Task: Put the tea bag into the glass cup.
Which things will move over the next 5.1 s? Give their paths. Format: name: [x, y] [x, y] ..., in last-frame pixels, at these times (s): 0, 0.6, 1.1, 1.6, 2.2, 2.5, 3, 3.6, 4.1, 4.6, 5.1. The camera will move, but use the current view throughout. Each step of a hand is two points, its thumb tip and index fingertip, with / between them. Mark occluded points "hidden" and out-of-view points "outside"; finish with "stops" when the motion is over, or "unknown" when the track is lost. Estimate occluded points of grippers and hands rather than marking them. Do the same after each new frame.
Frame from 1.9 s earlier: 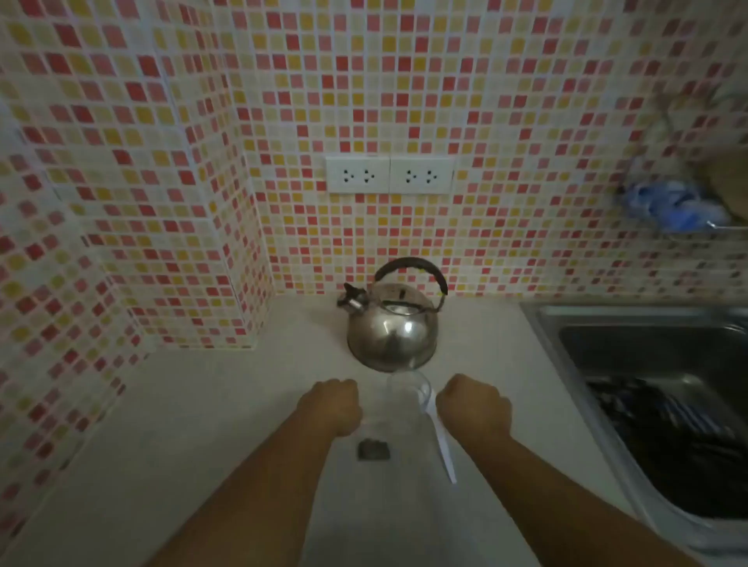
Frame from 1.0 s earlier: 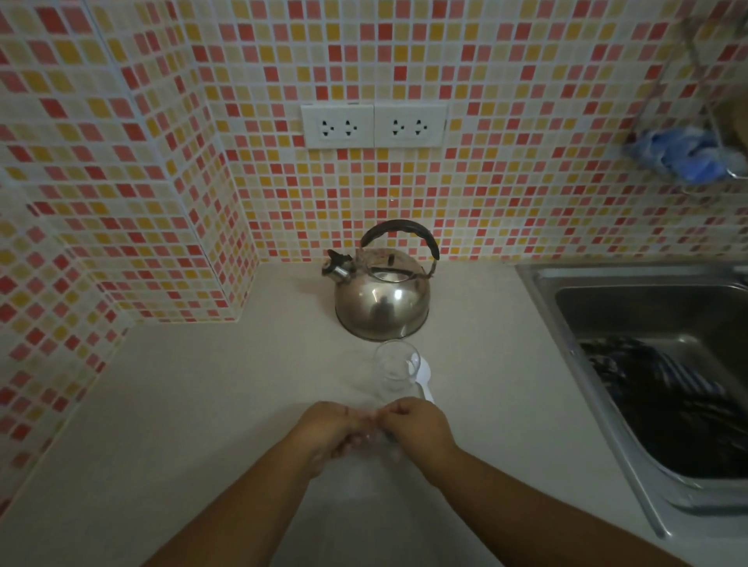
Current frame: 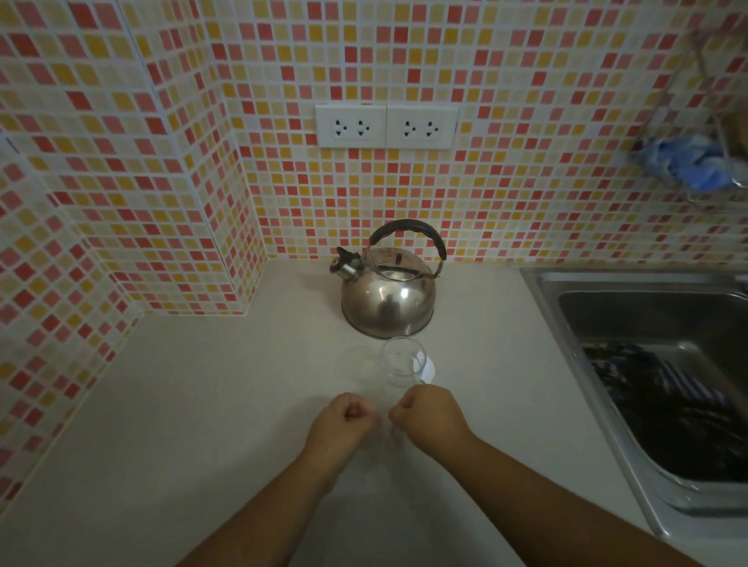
clear plastic tea packet: [376, 427] [352, 408] [389, 333] [417, 341] [419, 344] [417, 345] [419, 344] [419, 344] [417, 343] [419, 341] [424, 341]
left hand: [378, 419]/[374, 412] [371, 419]/[369, 391] [378, 341]/[390, 320] [363, 363]/[379, 353] [391, 333]/[409, 328] [394, 331]/[411, 325] [396, 330]/[409, 323] [405, 330]/[405, 325] [394, 339]/[410, 331] [395, 338]/[409, 334] [400, 340]/[413, 335]
right hand: [395, 415]/[399, 428] [410, 370]/[414, 362] [398, 369]/[417, 334] stops

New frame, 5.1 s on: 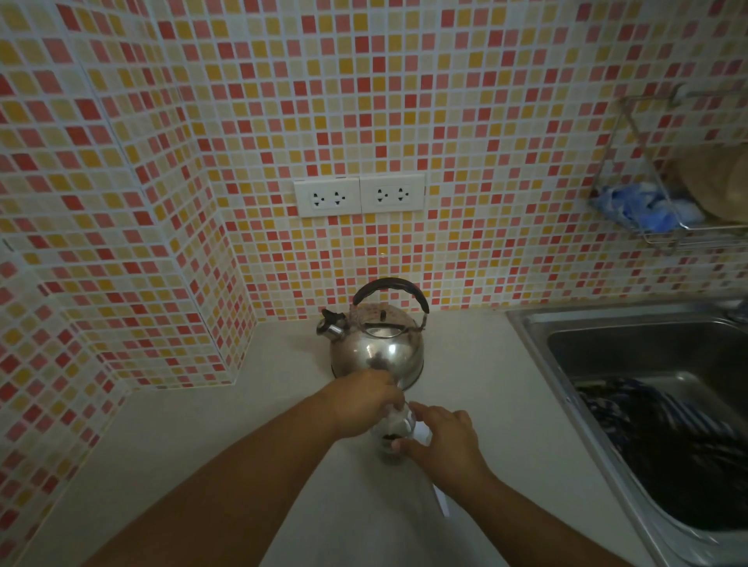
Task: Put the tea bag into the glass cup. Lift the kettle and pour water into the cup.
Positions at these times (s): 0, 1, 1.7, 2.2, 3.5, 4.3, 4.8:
clear plastic tea packet: [400, 417] [392, 408] [400, 490] [402, 501] stops
steel kettle with black handle: [378, 346] [378, 346] [378, 346] [378, 346] [449, 323] [513, 415] [517, 424]
left hand: [388, 405]/[402, 397] [388, 379]/[390, 382] [387, 463]/[383, 471] [325, 402]/[329, 411] [369, 297]/[367, 287] [400, 381]/[395, 370] [400, 387]/[396, 376]
right hand: [393, 437]/[403, 401] [396, 389]/[402, 394] [412, 467]/[420, 470] [447, 375]/[456, 363] [429, 255]/[402, 249] [449, 324]/[413, 321] [445, 334]/[410, 328]

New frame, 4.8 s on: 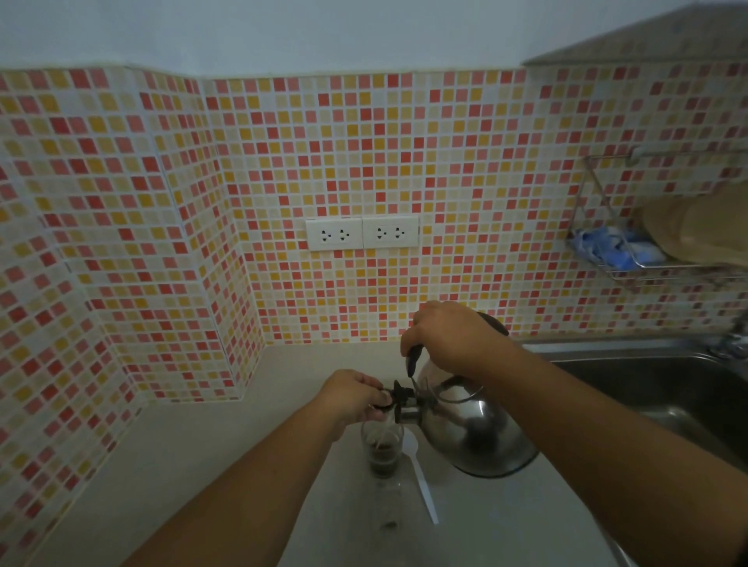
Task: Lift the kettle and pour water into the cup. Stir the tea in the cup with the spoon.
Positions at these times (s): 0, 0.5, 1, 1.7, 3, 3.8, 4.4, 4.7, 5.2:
steel kettle with black handle: [477, 420] [481, 418] [482, 412] [477, 419] [370, 366] stops
white plastic spoon: [420, 477] [420, 477] [420, 477] [420, 477] [420, 477] [420, 477] [420, 477] [418, 470] [406, 425]
left hand: [389, 398]/[385, 389] [393, 396]/[387, 385] [393, 390]/[387, 380] [389, 392]/[386, 379] [337, 326]/[318, 323] [337, 329]/[316, 327] [370, 412]/[360, 384] [391, 451]/[372, 400] [393, 453]/[375, 409]
right hand: [427, 351]/[398, 346] [426, 353]/[401, 344] [427, 345]/[401, 338] [436, 342]/[406, 339] [370, 320]/[359, 301] [370, 320]/[360, 302] [413, 460]/[420, 459] [422, 465]/[425, 465] [412, 409]/[405, 406]

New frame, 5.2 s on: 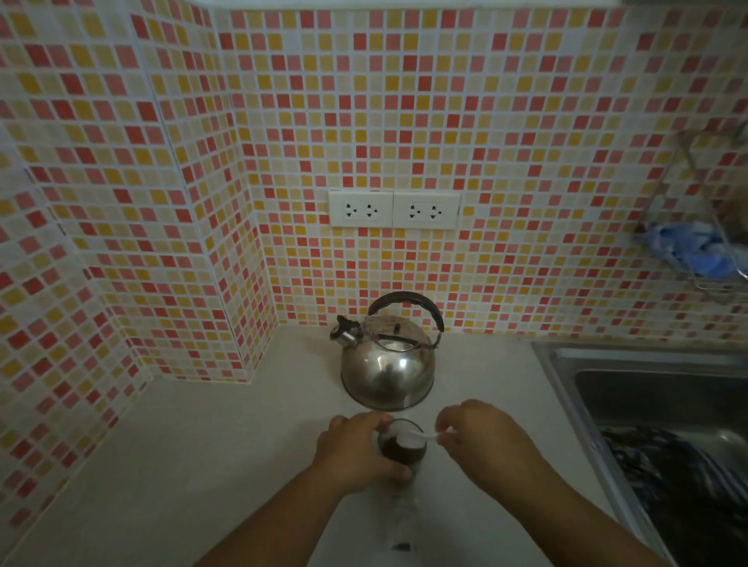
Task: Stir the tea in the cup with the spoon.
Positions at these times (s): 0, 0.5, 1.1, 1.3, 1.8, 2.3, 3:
white plastic spoon: [427, 436] [398, 432] [403, 431] [406, 438] [408, 430] [412, 438] [414, 438]
right hand: [438, 425]/[429, 419] [393, 423]/[390, 410] [407, 426]/[403, 420] [406, 430]/[402, 422] [410, 419]/[408, 413] [413, 422]/[409, 419] [419, 420]/[423, 413]

